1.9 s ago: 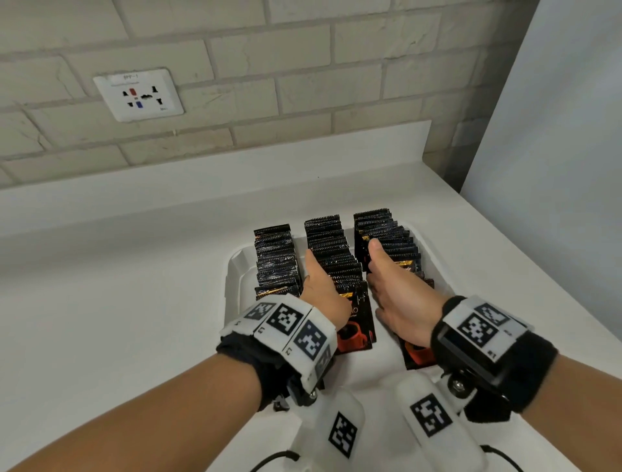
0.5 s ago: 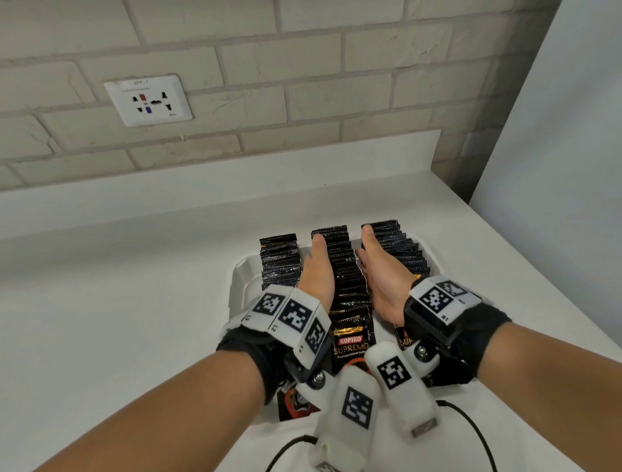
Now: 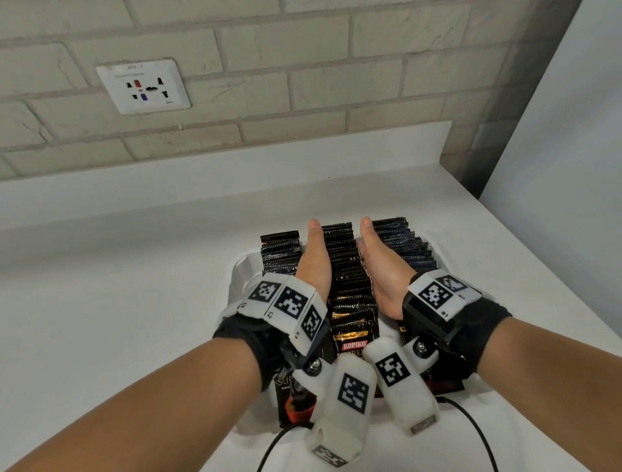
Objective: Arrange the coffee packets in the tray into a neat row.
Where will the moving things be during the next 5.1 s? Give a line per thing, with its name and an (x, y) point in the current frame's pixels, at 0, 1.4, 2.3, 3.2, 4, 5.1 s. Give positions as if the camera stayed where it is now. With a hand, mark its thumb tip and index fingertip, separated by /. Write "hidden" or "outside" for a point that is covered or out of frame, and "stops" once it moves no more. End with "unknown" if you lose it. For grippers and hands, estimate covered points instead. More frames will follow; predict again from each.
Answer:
row of black coffee packets: (348, 290) (345, 289) (348, 299) (339, 319) stops
row of black coffee packets: (410, 257) (410, 257) (410, 257) (410, 257) (410, 257) (420, 290)
left hand: (320, 205)/(338, 235) (316, 212)/(344, 236) (326, 233)/(355, 254) (234, 420)/(234, 392) (236, 376)/(230, 376) (399, 190)/(398, 222)
right hand: (357, 207)/(353, 239) (352, 210)/(333, 244) (369, 240)/(345, 260) (418, 468)/(362, 410) (457, 441)/(413, 371) (437, 202)/(424, 215)

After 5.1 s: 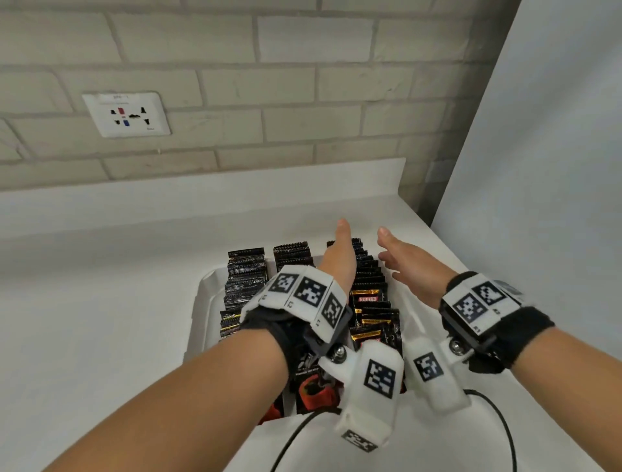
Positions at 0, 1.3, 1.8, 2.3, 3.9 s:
row of black coffee packets: (369, 302) (354, 299) (357, 307) (358, 305) (353, 290)
left hand: (348, 213)/(353, 242) (324, 225)/(331, 251) (333, 228)/(353, 255) (335, 228)/(350, 257) (351, 306)/(327, 281)
right hand: (379, 224)/(374, 236) (358, 235)/(331, 261) (366, 238)/(354, 254) (381, 364)/(369, 382) (378, 253)/(353, 266)

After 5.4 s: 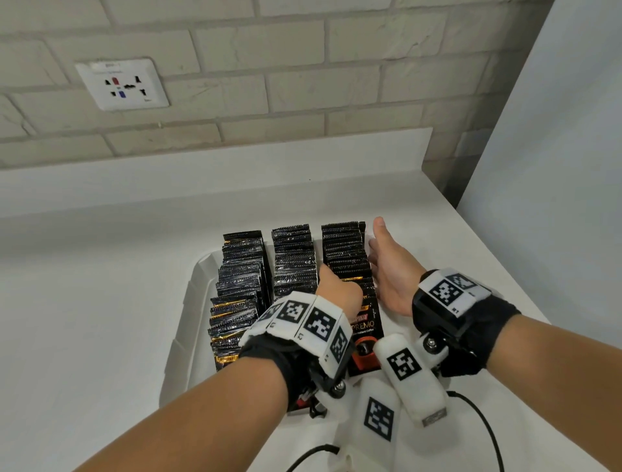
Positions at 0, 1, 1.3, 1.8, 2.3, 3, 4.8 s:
row of black coffee packets: (353, 282) (356, 287) (357, 286) (357, 285) (359, 290) (363, 294) (361, 305)
left hand: (355, 291)/(339, 263) (368, 269)/(346, 253) (363, 245)/(336, 249) (361, 239)/(338, 245) (350, 245)/(346, 254) (359, 259)/(360, 273) (351, 227)/(359, 247)
right hand: (374, 222)/(344, 238) (374, 218)/(336, 243) (375, 216)/(336, 240) (372, 217)/(332, 238) (381, 237)/(346, 258) (393, 268)/(367, 289) (401, 213)/(382, 223)

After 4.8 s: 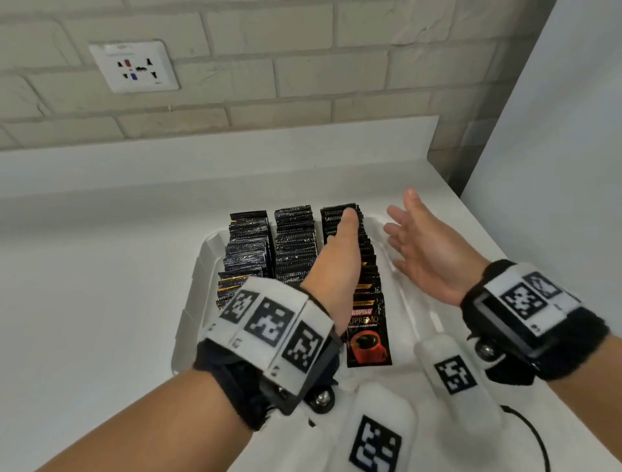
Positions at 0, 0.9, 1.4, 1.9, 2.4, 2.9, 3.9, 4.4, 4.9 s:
row of black coffee packets: (362, 277) (309, 263) stops
black Kopiko Supremo coffee packet: hidden (246, 356) (252, 345) (255, 344) (243, 351) (272, 322) (308, 305) (372, 320) (371, 321)
black Kopiko Supremo coffee packet: hidden hidden hidden hidden (251, 344) (326, 298) (361, 321) hidden hidden
left hand: (354, 202)/(361, 226) (267, 339)/(277, 326) (245, 342)/(247, 296) (234, 394)/(244, 329) (254, 327)/(248, 317) (264, 295)/(259, 282) (307, 279)/(302, 268) (365, 286)/(366, 277) (198, 310)/(186, 285)
right hand: (403, 191)/(384, 204) (303, 328)/(286, 317) (294, 325)/(283, 284) (292, 318)/(283, 274) (247, 330)/(236, 297) (326, 273)/(327, 265) (366, 259)/(376, 249) (396, 266)/(399, 258) (411, 338)/(401, 341)

